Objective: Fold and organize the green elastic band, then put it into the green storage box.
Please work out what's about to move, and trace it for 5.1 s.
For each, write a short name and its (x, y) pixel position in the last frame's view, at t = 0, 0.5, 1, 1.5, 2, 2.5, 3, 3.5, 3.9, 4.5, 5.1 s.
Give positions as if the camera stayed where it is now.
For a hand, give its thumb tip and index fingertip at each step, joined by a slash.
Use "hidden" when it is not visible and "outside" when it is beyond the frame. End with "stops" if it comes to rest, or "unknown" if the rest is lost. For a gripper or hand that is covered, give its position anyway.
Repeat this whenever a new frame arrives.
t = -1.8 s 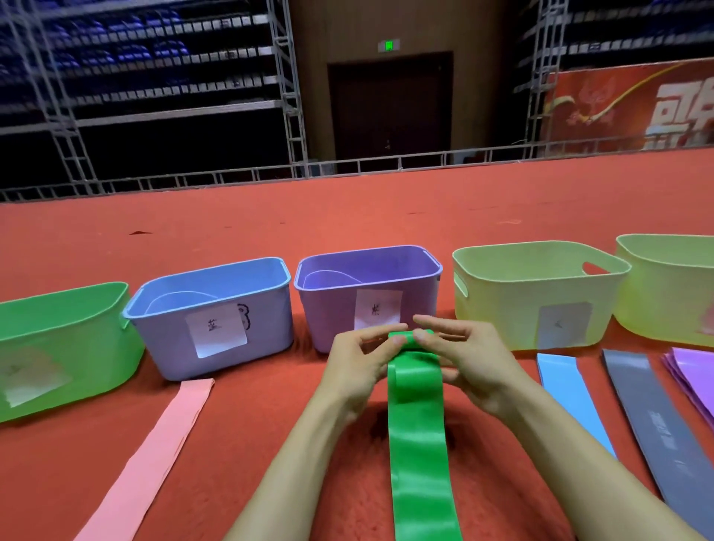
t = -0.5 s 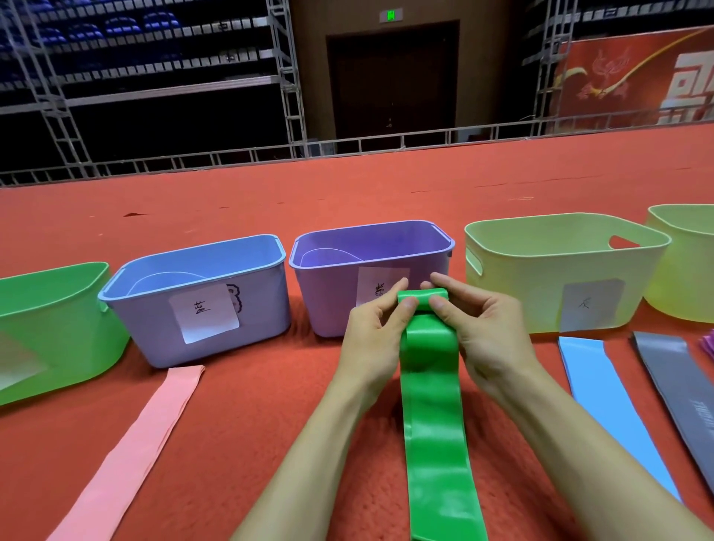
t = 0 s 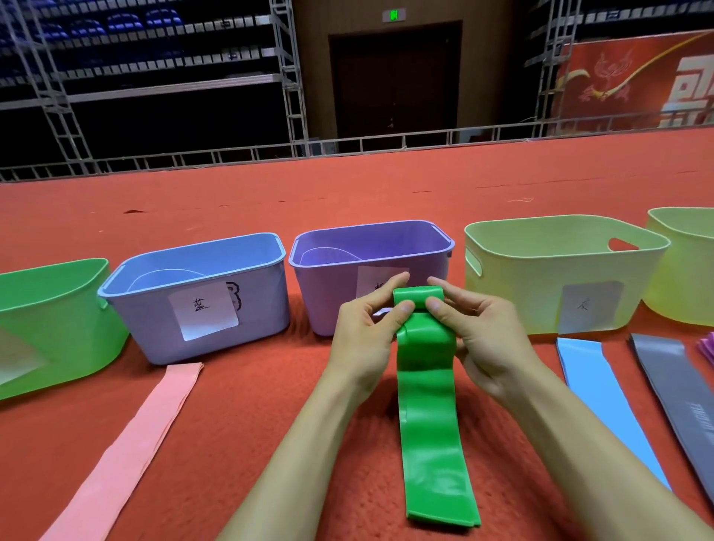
green elastic band: (430, 404) (429, 404) (431, 394) (420, 385) (425, 385) (425, 381) (422, 374) (419, 368) (420, 361) stops
left hand: (416, 302)/(415, 271) (412, 314)/(414, 274) (416, 298)/(413, 285) (410, 308)/(409, 284) (414, 318)/(415, 286) (412, 308)/(421, 301) (412, 313)/(410, 287) (412, 319)/(411, 287) (409, 302)/(412, 286) (412, 311)/(412, 296) (418, 321)/(413, 288)
right hand: (425, 304)/(423, 279) (420, 300)/(420, 279) (422, 307)/(424, 273) (418, 309)/(419, 284) (424, 306)/(421, 285) (425, 318)/(424, 280) (421, 319)/(425, 283) (421, 305)/(420, 283) (422, 309)/(427, 280) (421, 318)/(424, 283) (421, 302)/(423, 283)

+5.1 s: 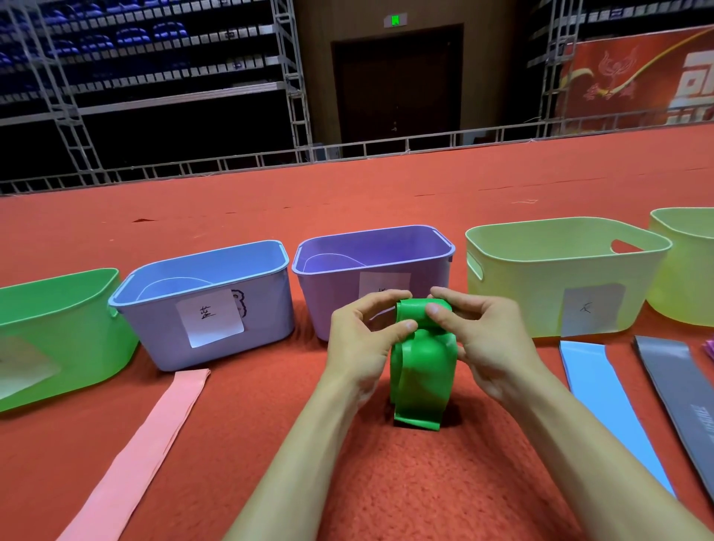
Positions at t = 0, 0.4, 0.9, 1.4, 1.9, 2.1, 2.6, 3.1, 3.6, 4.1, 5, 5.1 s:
green elastic band: (424, 361) (425, 361) (423, 361) (425, 358) (428, 354) (431, 353) (431, 350) (428, 350) (428, 347) stops
left hand: (419, 326)/(414, 294) (409, 310)/(411, 292) (412, 317)/(413, 303) (411, 322)/(408, 299) (413, 327)/(408, 297) (415, 333)/(412, 301) (414, 310)/(413, 297) (417, 322)/(413, 304) (424, 327)/(411, 301) (417, 334)/(412, 301) (409, 313)/(412, 311) (410, 313)/(411, 312)
right hand: (423, 307)/(425, 289) (421, 316)/(429, 288) (423, 325)/(428, 289) (421, 309)/(425, 288) (421, 303)/(424, 285) (420, 308)/(427, 287) (420, 318)/(427, 289) (421, 325)/(426, 288) (423, 326)/(426, 287) (422, 312)/(425, 289) (418, 328)/(422, 297) (417, 329)/(421, 298)

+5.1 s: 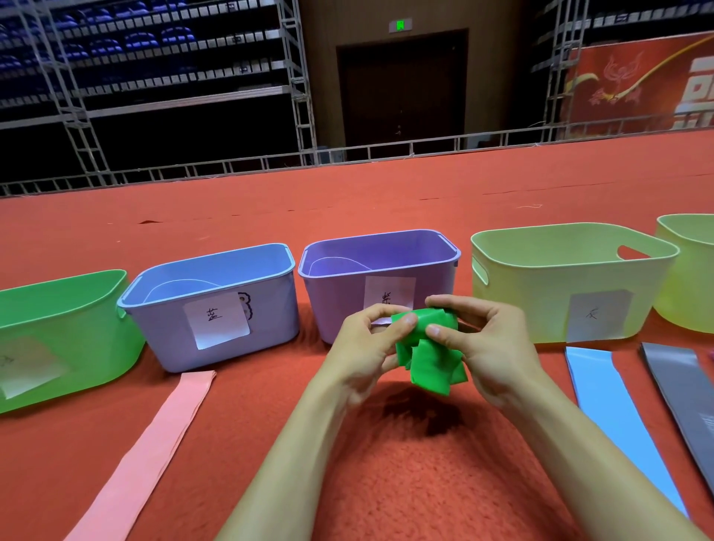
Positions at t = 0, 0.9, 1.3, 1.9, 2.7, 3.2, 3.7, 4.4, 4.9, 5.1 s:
green elastic band: (431, 349) (434, 344) (433, 339) (431, 334) (429, 328) (429, 331) (434, 331) (424, 321) (430, 327) (428, 327)
left hand: (415, 317)/(416, 316) (424, 337)/(417, 310) (422, 339)/(418, 309) (432, 341)/(425, 307) (425, 347)/(413, 314) (425, 352)/(419, 310) (432, 336)/(432, 313) (433, 335)/(421, 305) (430, 346)/(426, 312) (433, 339)/(427, 311)
right hand: (422, 333)/(427, 302) (427, 317)/(425, 303) (425, 323)/(424, 303) (427, 338)/(428, 308) (424, 356)/(424, 309) (429, 339)/(424, 311) (427, 360)/(432, 318) (423, 337)/(423, 303) (428, 344)/(428, 313) (426, 343)/(427, 298)

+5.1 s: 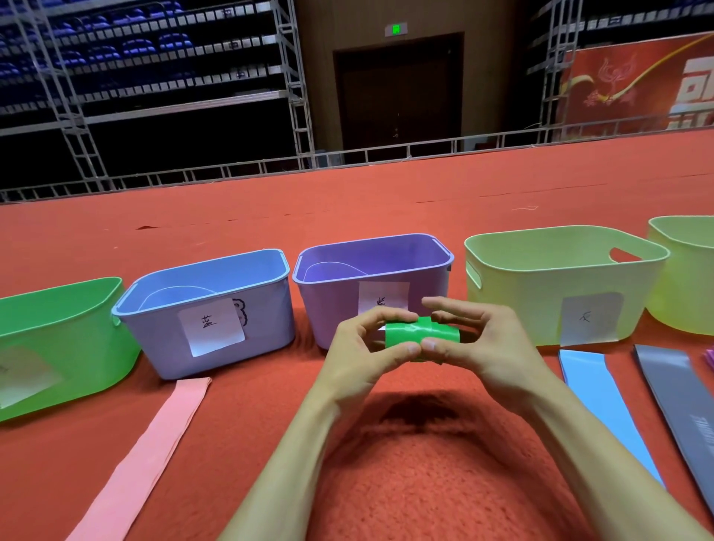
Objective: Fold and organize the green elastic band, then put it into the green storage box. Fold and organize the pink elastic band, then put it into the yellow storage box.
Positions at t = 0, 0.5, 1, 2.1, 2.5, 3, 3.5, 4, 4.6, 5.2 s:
green elastic band: (422, 334) (425, 342) (422, 339) (404, 347) (290, 342) (153, 319) (89, 296) (51, 287) (53, 304) hidden
left hand: (426, 346)/(420, 318) (420, 344)/(426, 325) (424, 347)/(422, 324) (394, 371)/(392, 336) (282, 378)/(283, 331) (140, 348)/(145, 301) (75, 322)/(77, 287) (40, 308)/(39, 281) (44, 323)/(47, 300) (23, 342)/(42, 329)
right hand: (420, 349)/(421, 305) (421, 362)/(421, 328) (421, 359)/(420, 325) (407, 377)/(407, 336) (292, 372)/(303, 328) (155, 342)/(162, 309) (94, 313)/(98, 289) (60, 300)/(57, 280) (59, 314)/(63, 295) (67, 300)/(73, 299)

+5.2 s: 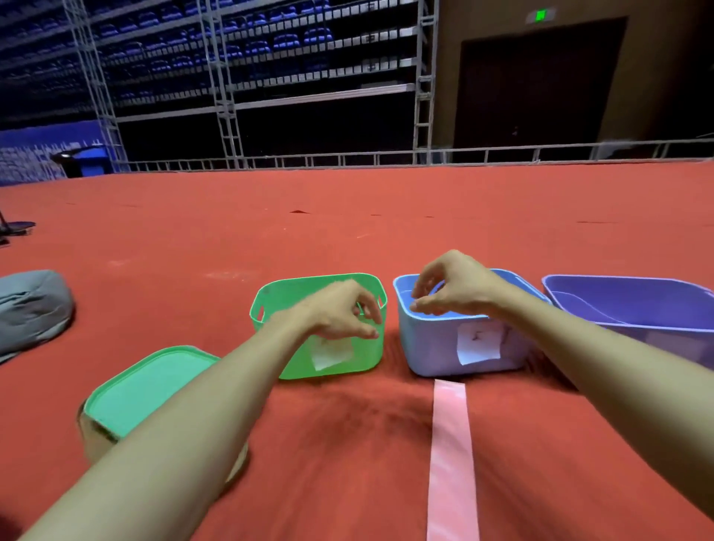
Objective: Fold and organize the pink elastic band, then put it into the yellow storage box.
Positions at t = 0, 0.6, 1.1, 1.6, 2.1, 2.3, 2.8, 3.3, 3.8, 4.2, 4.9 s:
pink elastic band: (452, 469) (452, 469) (450, 500) (450, 497) (472, 465) (503, 453) outside outside outside outside outside
left hand: (379, 333)/(384, 324) (452, 504)/(455, 477) (452, 512)/(453, 476) (448, 513)/(453, 478) outside/(477, 476) outside/(499, 491) outside outside outside outside (700, 459)/(702, 458)
right hand: (417, 307)/(421, 307) (482, 419)/(486, 417) (452, 396)/(470, 398) (461, 393)/(463, 391) (508, 356)/(507, 352) (544, 333)/(523, 326) outside outside outside outside outside

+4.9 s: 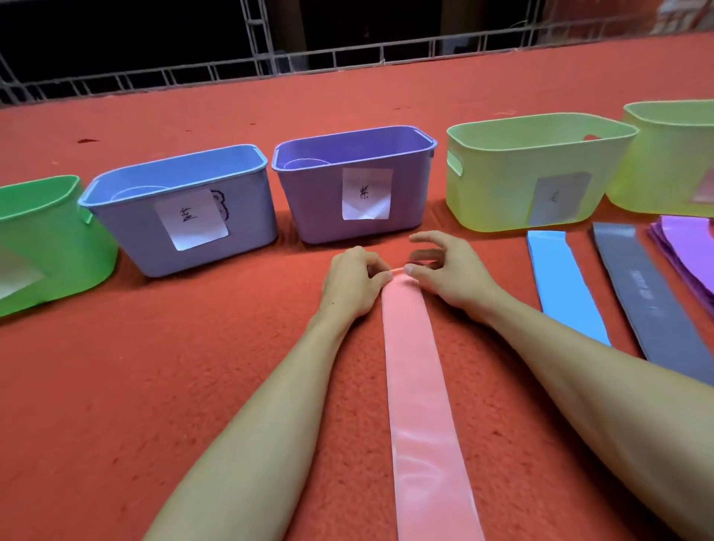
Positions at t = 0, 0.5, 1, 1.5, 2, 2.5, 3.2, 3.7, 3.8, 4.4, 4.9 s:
pink elastic band: (417, 388) (419, 395) (419, 398) (418, 400) (420, 401) (420, 404) (419, 406) (420, 407) (421, 407) (418, 414) (420, 417)
left hand: (387, 272)/(390, 271) (389, 275)/(394, 272) (393, 264)/(388, 282) (394, 277)/(392, 281) (395, 277)/(392, 282) (398, 284)/(393, 287) (402, 284)/(396, 283) (404, 290)/(399, 290) (403, 291)/(399, 289) (399, 289)/(399, 288) (407, 301)/(394, 300)
right hand: (403, 270)/(405, 243) (415, 275)/(402, 272) (417, 277)/(401, 278) (419, 273)/(403, 275) (402, 275)/(402, 274) (404, 280)/(402, 278) (407, 289)/(406, 291) (404, 282)/(401, 282) (404, 286)/(404, 286) (406, 296)/(406, 296) (392, 301)/(403, 299)

